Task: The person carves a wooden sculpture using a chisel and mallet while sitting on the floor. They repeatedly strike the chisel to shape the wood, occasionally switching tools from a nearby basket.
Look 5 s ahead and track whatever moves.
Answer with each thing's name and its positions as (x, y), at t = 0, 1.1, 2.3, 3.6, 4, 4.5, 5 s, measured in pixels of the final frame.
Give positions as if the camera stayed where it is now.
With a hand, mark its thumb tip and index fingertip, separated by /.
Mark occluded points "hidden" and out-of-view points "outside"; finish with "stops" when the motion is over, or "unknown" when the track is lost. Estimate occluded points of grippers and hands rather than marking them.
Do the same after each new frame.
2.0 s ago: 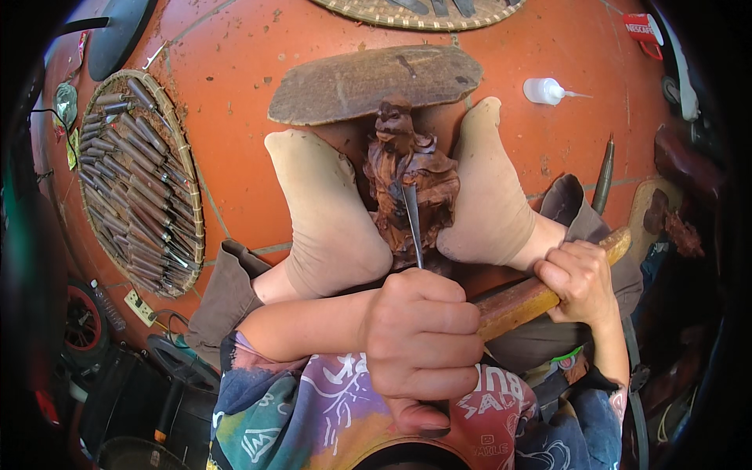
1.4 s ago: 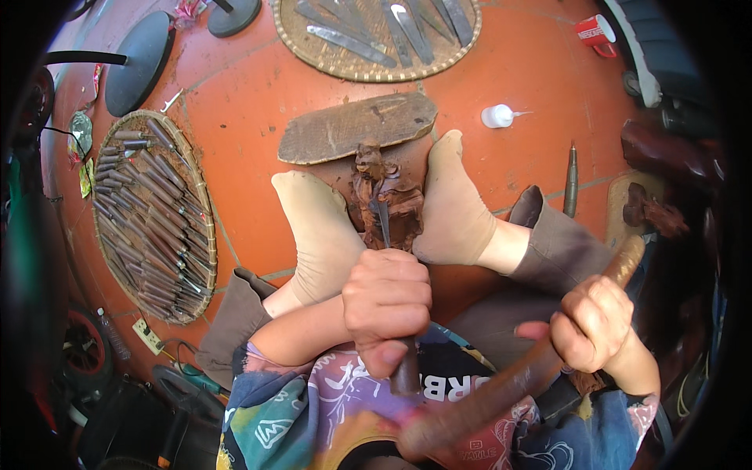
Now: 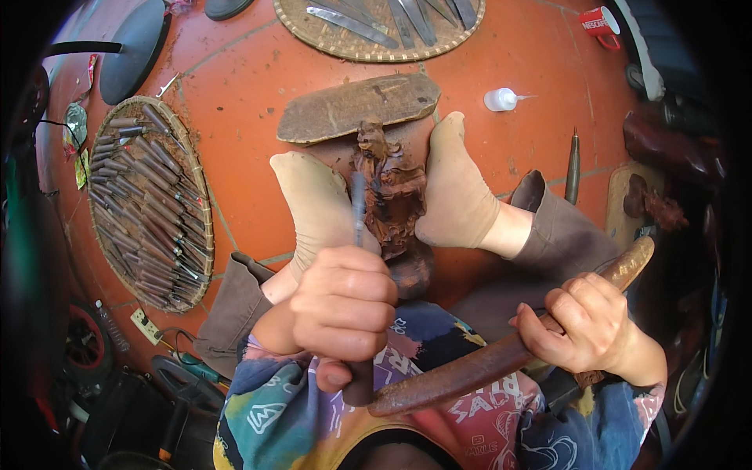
wide flat chisel with dark handle: (358, 288) (355, 269) (176, 125) (163, 265) (163, 265) (167, 254) hidden
long wooden mallet: (523, 350) (519, 401) (578, 274) (527, 163) (527, 163) (524, 160) (535, 158)
carved wooden sculpture: (392, 206) (392, 206) (392, 206) (402, 234) (411, 243) stops
wooden support block: (358, 108) (358, 108) (358, 108) (388, 123) (379, 152) (367, 152) (367, 152)
left hand: (346, 370)/(380, 327) (322, 307)/(370, 301) (217, 73)/(230, 87) (343, 149)/(373, 105) (353, 186)/(367, 145) (171, 264)/(158, 256) (146, 226)/(134, 232)
right hand: (541, 313)/(526, 313) (537, 338)/(523, 347) (572, 307)/(591, 279) (397, 215)/(429, 173) (478, 191)/(461, 156) (550, 157)/(544, 135) (560, 158)/(549, 135)

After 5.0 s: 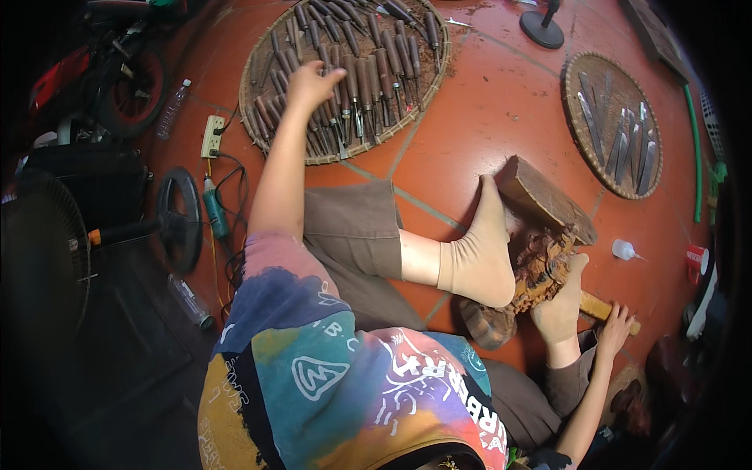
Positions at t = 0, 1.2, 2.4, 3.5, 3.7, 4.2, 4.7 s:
narrow chisel with dark handle: hidden hidden (538, 341) (539, 339) (540, 337) (543, 337) (568, 333)
long wooden mallet: (597, 309) (596, 426) (562, 431) (554, 431) (554, 429) (559, 427) (575, 453)
left hand: (335, 73)/(310, 66) (261, 106)/(260, 108) (542, 387)/(529, 365) (541, 380)/(533, 362) (543, 376)/(534, 358) (551, 376)/(536, 358) (593, 356)/(568, 350)
right hand: (611, 322)/(617, 301) (595, 385)/(619, 386) (538, 401)/(573, 395) (532, 401)/(566, 395) (532, 400)/(566, 394) (539, 403)/(575, 402) (593, 398)/(608, 408)

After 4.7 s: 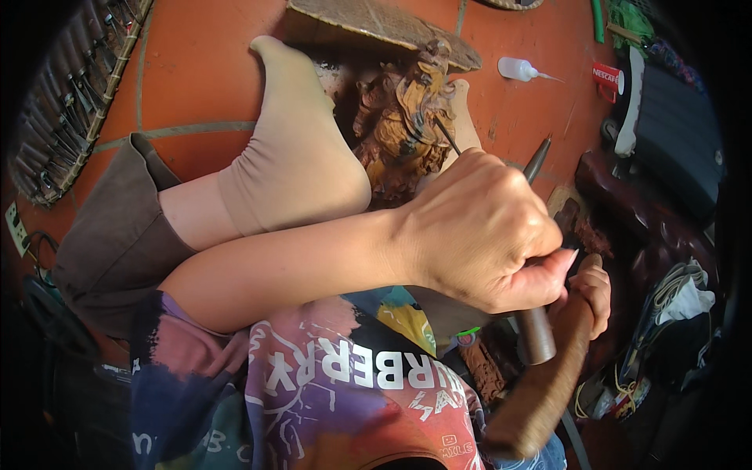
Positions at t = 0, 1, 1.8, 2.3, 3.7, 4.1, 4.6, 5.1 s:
narrow chisel with dark handle: (496, 229) (523, 235) (512, 206) (502, 205) (497, 206) (493, 208) (523, 185) (496, 211)
long wooden mallet: (559, 358) (590, 293) (562, 302) (538, 321) (525, 338) (523, 345) (541, 305) (544, 307)
left hand: (553, 263)/(505, 256) (584, 295)/(556, 251) (559, 278)/(534, 230) (544, 277)/(520, 231) (539, 284)/(507, 237) (532, 287)/(501, 240) (563, 244)/(547, 206) (528, 286)/(507, 241)
right hand: (553, 276)/(578, 284) (556, 325)/(549, 279) (505, 329)/(515, 290) (473, 323)/(499, 308) (459, 334)/(485, 319) (453, 338)/(476, 327) (478, 329)/(498, 313) (480, 325)/(497, 303)

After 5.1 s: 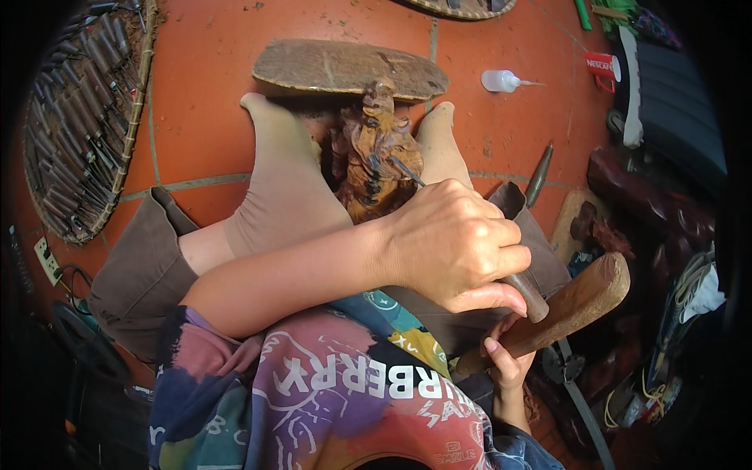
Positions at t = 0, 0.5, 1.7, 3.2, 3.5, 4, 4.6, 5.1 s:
narrow chisel with dark handle: (472, 235) (466, 242) (487, 272) hidden (286, 169) (281, 188) (352, 269) (416, 336)
long wooden mallet: (550, 321) (545, 327) (556, 327) (409, 217) (173, 210) (162, 302) (296, 378) (499, 395)
left hand: (512, 306)/(486, 264) (509, 311)/(473, 266) (528, 317)/(528, 272) (275, 186)/(259, 161) (331, 182)/(294, 160) (329, 181)/(303, 179) (320, 191)/(320, 181) (428, 354)/(444, 320)
right hand: (485, 343)/(503, 320) (475, 351)/(496, 322) (488, 344)/(509, 320) (532, 312)/(548, 249) (545, 275)/(523, 193) (543, 304)/(529, 251) (537, 325)/(533, 307) (501, 342)/(524, 356)

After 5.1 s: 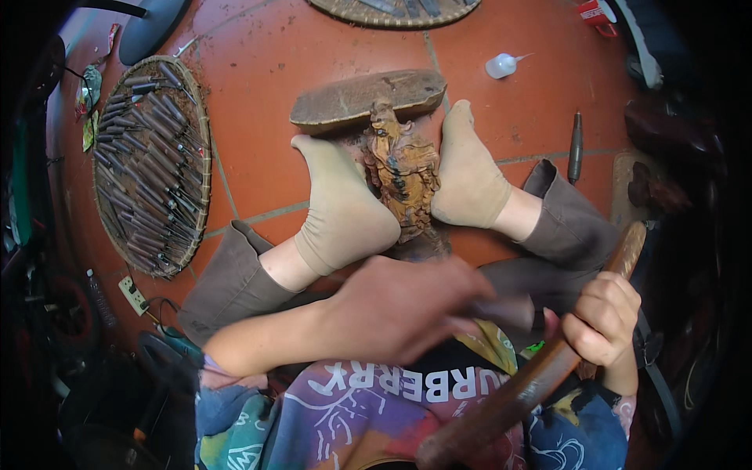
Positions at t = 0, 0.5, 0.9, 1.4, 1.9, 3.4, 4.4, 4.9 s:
narrow chisel with dark handle: (447, 300) (436, 245) (436, 245) (450, 239) (439, 242) (495, 221) (457, 223) (453, 219)
long wooden mallet: (546, 367) (531, 364) (520, 366) (536, 327) (549, 341) (582, 361) (553, 356) (577, 353)
left hand: (462, 318)/(470, 282) (483, 276)/(447, 267) (479, 266)/(448, 261) (485, 257)/(460, 252) (475, 256)/(444, 254) (549, 311)/(500, 243) (512, 290)/(463, 245) (510, 254)/(455, 235)
right hand: (544, 310)/(566, 320) (528, 312)/(550, 313) (521, 310)/(544, 313) (553, 266)/(567, 277) (563, 266)/(579, 275) (556, 280)/(578, 283) (547, 280)/(566, 276) (555, 277)/(576, 276)

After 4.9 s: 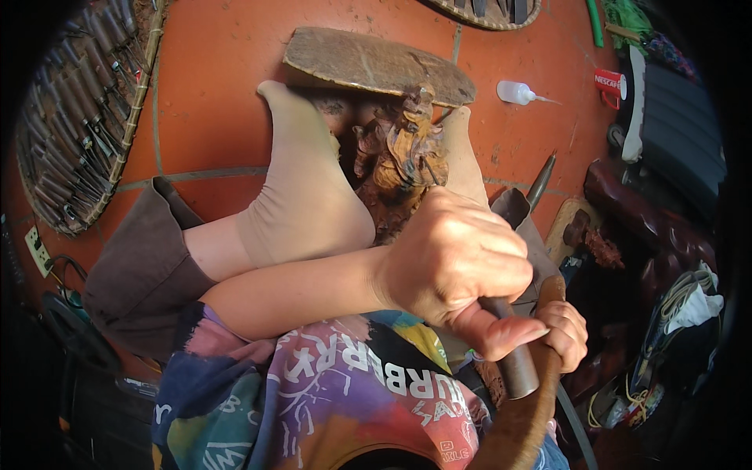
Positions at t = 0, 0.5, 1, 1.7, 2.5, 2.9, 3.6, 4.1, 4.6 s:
narrow chisel with dark handle: (476, 270) (491, 283) (456, 273) (499, 258) (523, 225) (434, 292) (425, 270) (426, 284) (421, 290)
long wooden mallet: (531, 388) (563, 375) (517, 372) (560, 395) (586, 378) (485, 380) (477, 362) (493, 370) (513, 388)
left hand: (532, 326)/(472, 287) (544, 333)/(492, 301) (502, 371)/(469, 313) (538, 366)/(501, 289) (602, 334)/(545, 257) (470, 350)/(442, 316) (442, 315)/(435, 292) (443, 315)/(430, 296) (450, 314)/(413, 289)
right hand: (520, 320)/(538, 323) (528, 320)/(552, 325) (491, 321)/(523, 321) (504, 338)/(536, 323) (522, 346)/(553, 329) (473, 327)/(504, 331) (485, 322)/(513, 328) (513, 316)/(538, 326) (541, 315)/(565, 330)

